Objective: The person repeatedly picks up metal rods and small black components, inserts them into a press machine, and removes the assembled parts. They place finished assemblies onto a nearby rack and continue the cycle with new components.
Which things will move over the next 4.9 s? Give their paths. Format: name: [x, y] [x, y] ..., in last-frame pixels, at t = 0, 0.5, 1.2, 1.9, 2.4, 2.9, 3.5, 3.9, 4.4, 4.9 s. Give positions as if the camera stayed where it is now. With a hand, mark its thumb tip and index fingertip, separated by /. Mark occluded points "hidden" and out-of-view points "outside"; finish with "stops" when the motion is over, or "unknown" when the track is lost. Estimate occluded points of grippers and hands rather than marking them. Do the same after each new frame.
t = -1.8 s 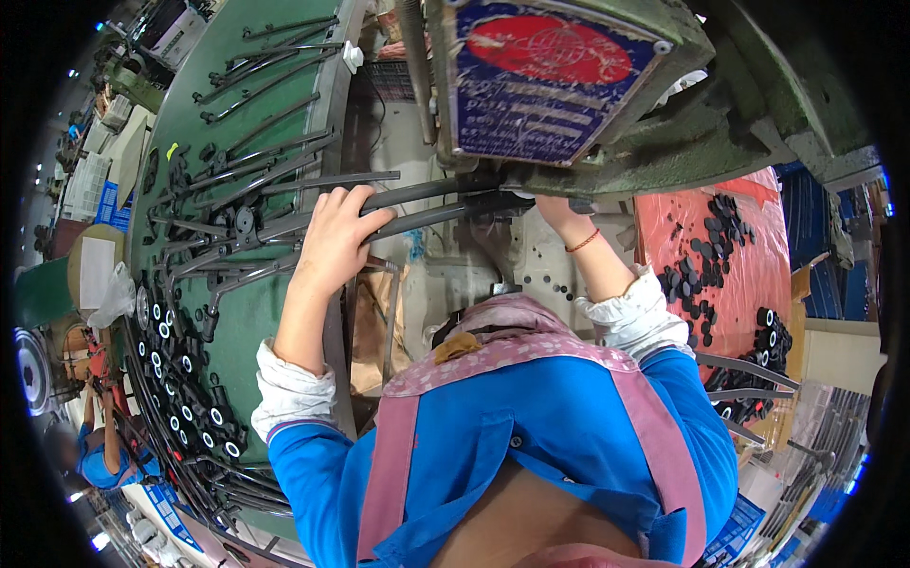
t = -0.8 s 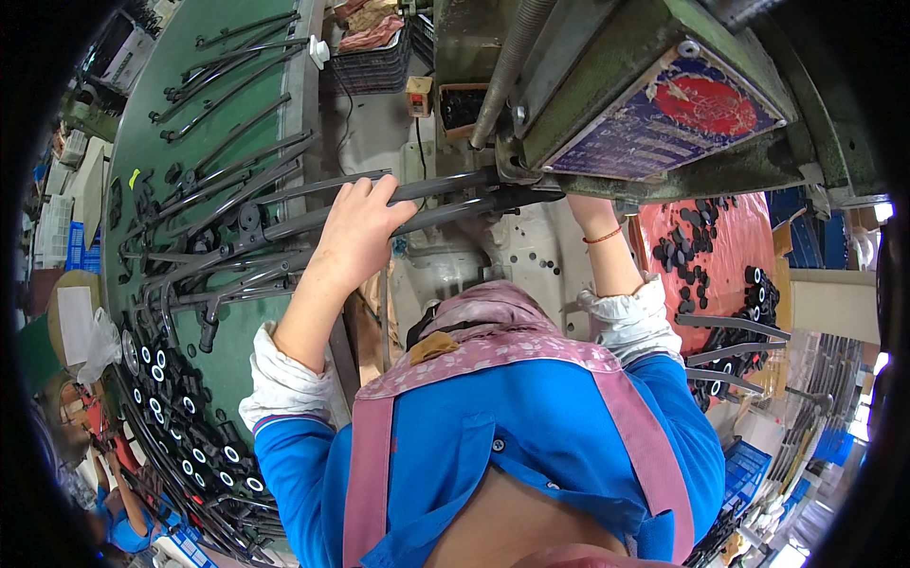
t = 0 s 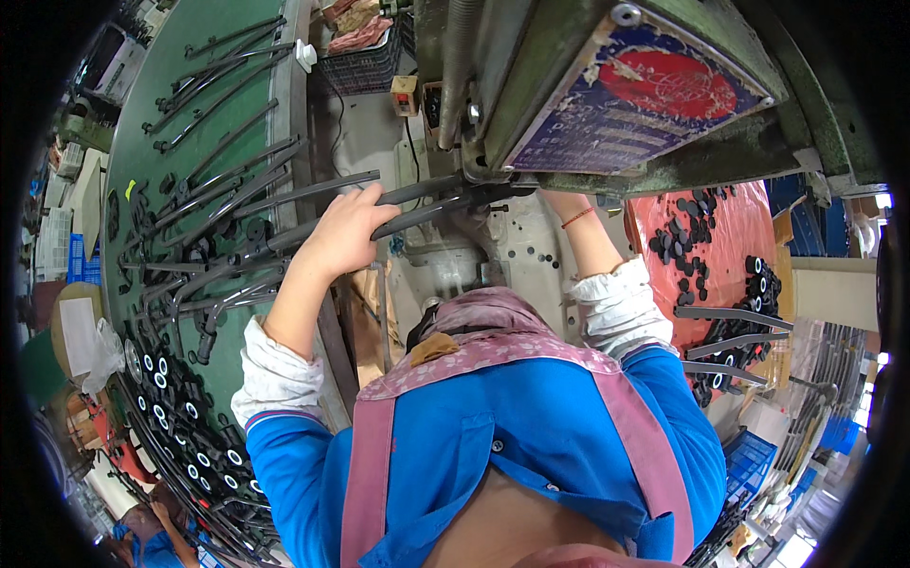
two-tube frame with white-ringed hinge: [387, 213] [354, 224] [329, 229] [363, 302] [403, 326] [405, 322] [399, 312] [398, 319] [391, 321] [479, 306]
left hand: [364, 245]/[389, 218] [340, 236]/[346, 179] [321, 247]/[324, 203] [352, 320]/[352, 284] [402, 342]/[398, 306] [403, 333]/[402, 299] [394, 325]/[392, 292] [387, 328]/[393, 298] [385, 334]/[389, 302] [436, 307]/[447, 276]
right hand: [521, 158]/[529, 128] [538, 160]/[534, 137] [555, 152]/[552, 132] [555, 125]/[554, 117] [465, 105]/[472, 103] [471, 95]/[470, 89] [501, 184]/[499, 185] [496, 183]/[491, 181] [502, 196]/[508, 179] [519, 313]/[517, 295]

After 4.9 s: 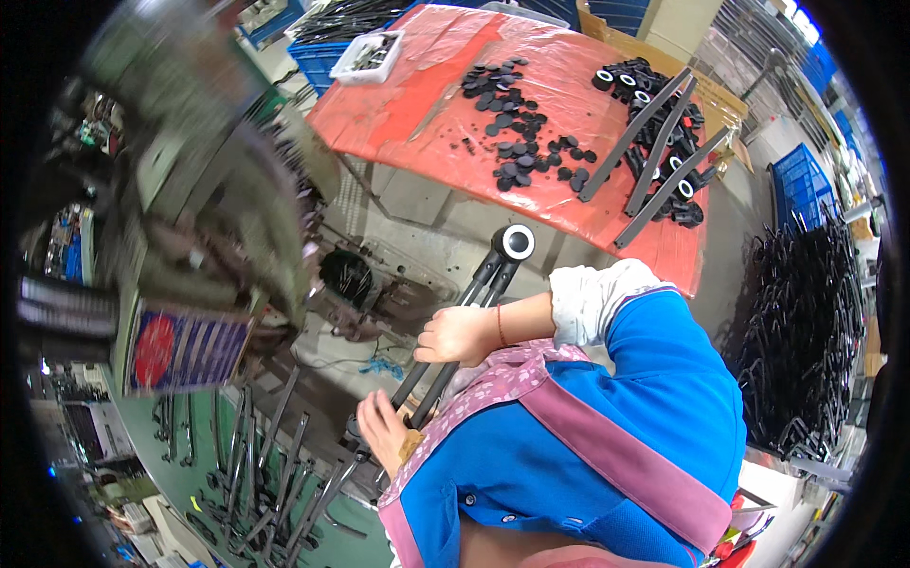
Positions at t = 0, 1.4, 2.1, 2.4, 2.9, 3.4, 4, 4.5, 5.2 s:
two-tube frame with white-ringed hinge: [424, 383] [475, 354] [412, 407] [409, 383] [414, 362] [413, 368] [416, 375] [421, 375] [393, 356]
curved flat gray bar: [636, 132] [498, 157] [398, 309] [399, 273] [405, 237] [404, 253] [412, 251] [412, 251] [400, 243]
left hand: [399, 413]/[379, 390] [473, 395]/[416, 374] [417, 439]/[353, 415] [407, 406]/[355, 385] [406, 382]/[357, 363] [392, 382]/[361, 364] [389, 391]/[363, 373] [396, 388]/[373, 369] [336, 362]/[335, 354]
right hand: [454, 358]/[436, 351] [483, 179]/[466, 166] [396, 348]/[377, 342] [406, 325]/[384, 317] [404, 302]/[388, 294] [405, 314]/[389, 306] [405, 315]/[395, 303] [408, 326]/[399, 315] [388, 304]/[378, 291]

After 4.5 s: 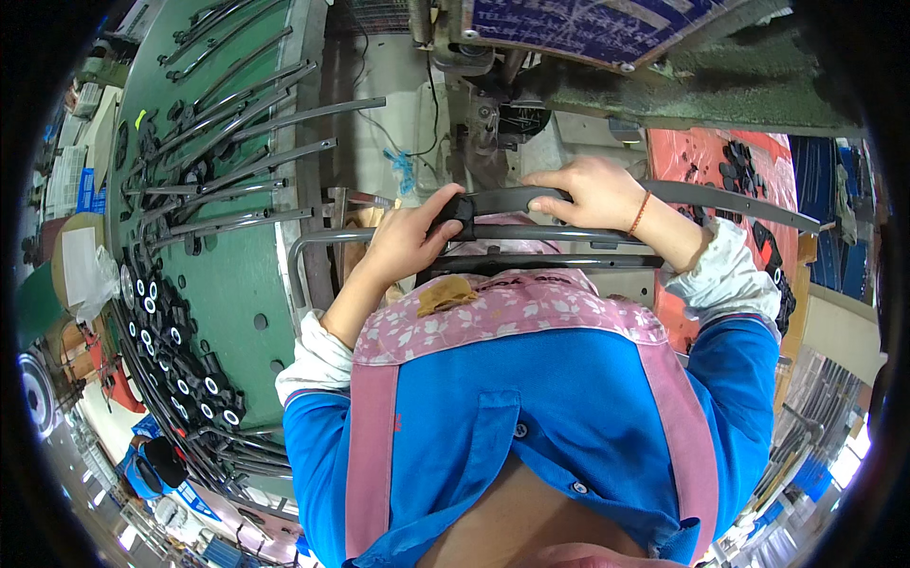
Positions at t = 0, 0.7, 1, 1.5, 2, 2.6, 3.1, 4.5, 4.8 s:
two-tube frame with white-ringed hinge: [486, 246] [501, 212] [505, 177] [513, 177] [501, 180] [489, 166] [508, 164] [556, 263] [552, 262]
curved flat gray bar: [640, 192] [649, 181] [662, 151] [670, 167] [657, 176] [668, 185] [690, 193] [669, 244] [666, 239]
round black plastic cap: hidden hidden hidden hidden hidden hidden hidden [650, 191] [556, 225]
left hand: [454, 227]/[458, 190] [457, 151]/[459, 142] [469, 112]/[460, 126] [477, 118]/[481, 110] [479, 118]/[473, 120] [428, 175]/[453, 114] [426, 170]/[442, 106] [532, 251]/[506, 239] [541, 248]/[516, 233]
right hand: [539, 209]/[535, 188] [560, 179]/[554, 155] [580, 147]/[571, 121] [579, 157]/[576, 132] [580, 206]/[570, 147] [598, 194]/[561, 134] [595, 189]/[561, 129] [654, 201]/[654, 192] [568, 229]/[567, 214]

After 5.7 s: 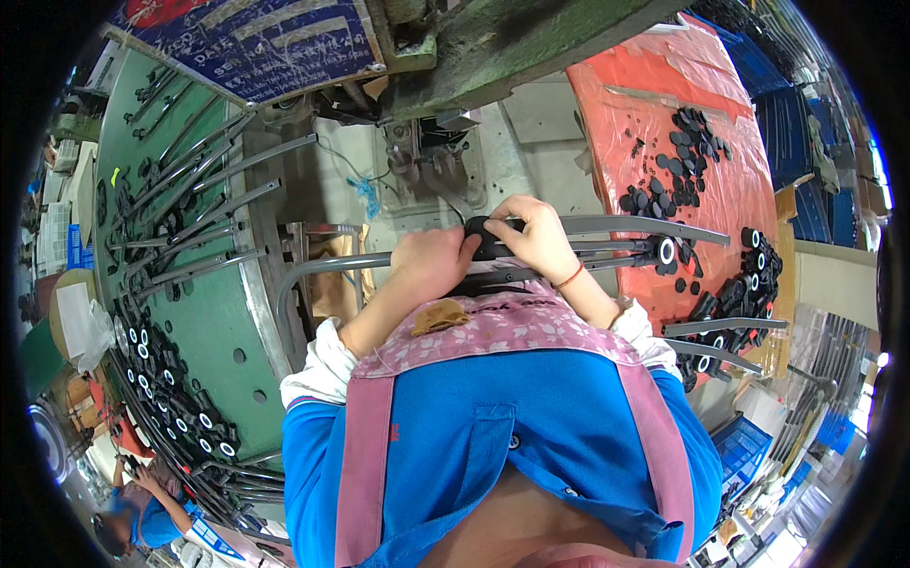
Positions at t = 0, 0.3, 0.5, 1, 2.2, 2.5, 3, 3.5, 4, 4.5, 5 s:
two-tube frame with white-ringed hinge: [491, 267] [493, 261] [508, 250] [634, 100] hidden hidden hidden hidden [663, 81] stops
curved flat gray bar: [604, 224] [609, 222] [623, 218] [694, 98] hidden hidden hidden hidden [691, 72] stops
round black plastic cap: [481, 229] [480, 227] [474, 226] [605, 87] hidden hidden hidden hidden [617, 57] stops
hooked metal tube with round black bracket: [192, 270] [192, 270] [192, 270] [192, 270] [192, 270] [192, 270] [192, 270] [192, 270] [245, 316] [274, 305] [302, 291]
left hand: [476, 239]/[452, 250] [475, 235]/[452, 249] [472, 232]/[447, 245] [466, 227]/[458, 205] [236, 274]/[232, 266] [176, 254]/[169, 233] [114, 272]/[111, 254] [212, 288]/[206, 239] [326, 281]/[330, 251] [375, 281]/[380, 260] [404, 260]/[405, 232]
right hand: [490, 225]/[500, 220] [512, 258]/[514, 204] [570, 271]/[553, 205] [668, 119]/[656, 74] [423, 52]/[431, 49] [420, 50]/[429, 47] [464, 73]/[463, 69] [423, 134]/[424, 136] [386, 154]/[390, 147] [683, 239]/[684, 246] [718, 285]/[732, 287]

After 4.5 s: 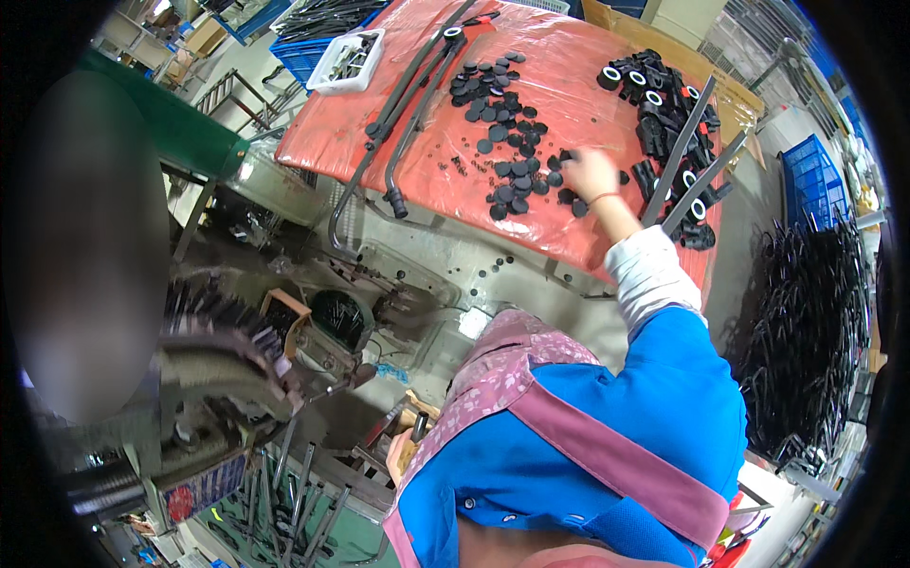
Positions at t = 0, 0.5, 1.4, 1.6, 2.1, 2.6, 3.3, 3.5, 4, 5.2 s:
hooked metal tube with round black bracket: [394, 504] [399, 482] [382, 480] [374, 489] [358, 491] [332, 471] [333, 458] [334, 455] [332, 465] [416, 497]
black hinge joint with white ring: hidden hidden [397, 371] [383, 390] [362, 409] [352, 355] [372, 329] [378, 308] [362, 335] [396, 402]
left hand: [420, 445]/[411, 430] [419, 421]/[401, 406] [378, 435]/[357, 418] [370, 443]/[350, 429] [364, 438]/[348, 431] [325, 407]/[319, 416] [333, 411]/[317, 406] [329, 437]/[316, 431] [329, 437]/[319, 429] [401, 473]/[394, 471]
right hand: [567, 166]/[575, 166] [641, 137]/[650, 122] [399, 360]/[380, 345] [383, 387]/[365, 369] [354, 413]/[345, 393] [337, 340]/[323, 332] [378, 311]/[359, 317] [386, 293]/[365, 298] [357, 316]/[343, 313] [290, 288]/[289, 282]

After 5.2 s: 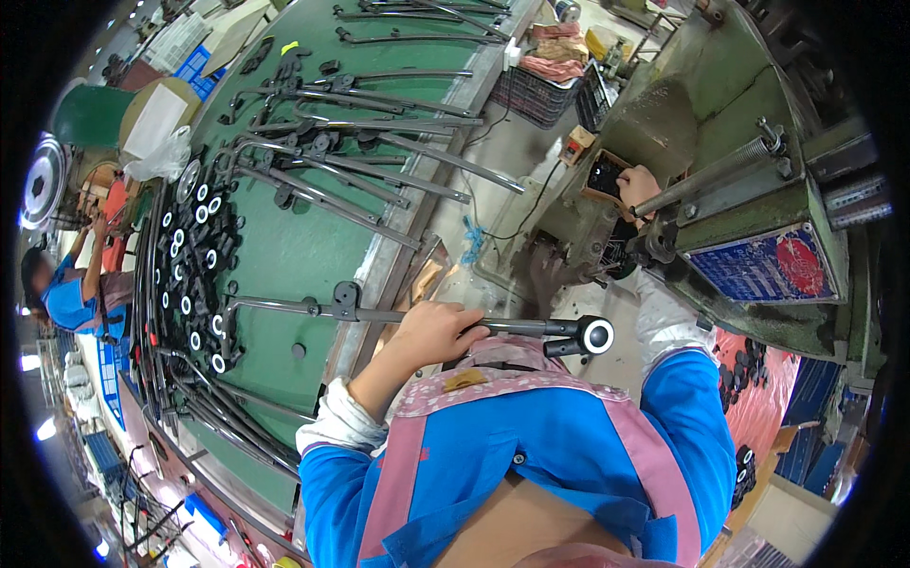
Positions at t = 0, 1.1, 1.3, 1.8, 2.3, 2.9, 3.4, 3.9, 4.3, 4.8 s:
hooked metal tube with round black bracket: [391, 317] [404, 300] [397, 300] [396, 288] [384, 277] [380, 271] [393, 257] [391, 257] [389, 256] [401, 255]
black hinge joint with white ring: [583, 337] [586, 366] [583, 371] [555, 343] [544, 344] [543, 332] [558, 331] [543, 327] [544, 325] [553, 315]
bent metal tube with black end fitting: hidden hidden hidden [243, 434] [243, 434] [213, 390] [337, 283] [310, 304] [309, 299] [381, 303]
left hand: [482, 334]/[474, 320] [494, 342]/[487, 326] [488, 345]/[480, 331] [266, 407]/[264, 403] [252, 408]/[247, 408] [226, 381]/[235, 390] [361, 285]/[337, 272] [363, 354]/[376, 348] [353, 373]/[363, 362] [458, 318]/[468, 298]
right hand: [619, 180]/[624, 178] [617, 269]/[612, 254] [595, 331]/[585, 323] [561, 342]/[556, 331] [550, 335]/[548, 325] [553, 323]/[548, 314] [571, 321]/[563, 312] [551, 318]/[548, 306] [558, 312]/[551, 302] [568, 303]/[561, 292]

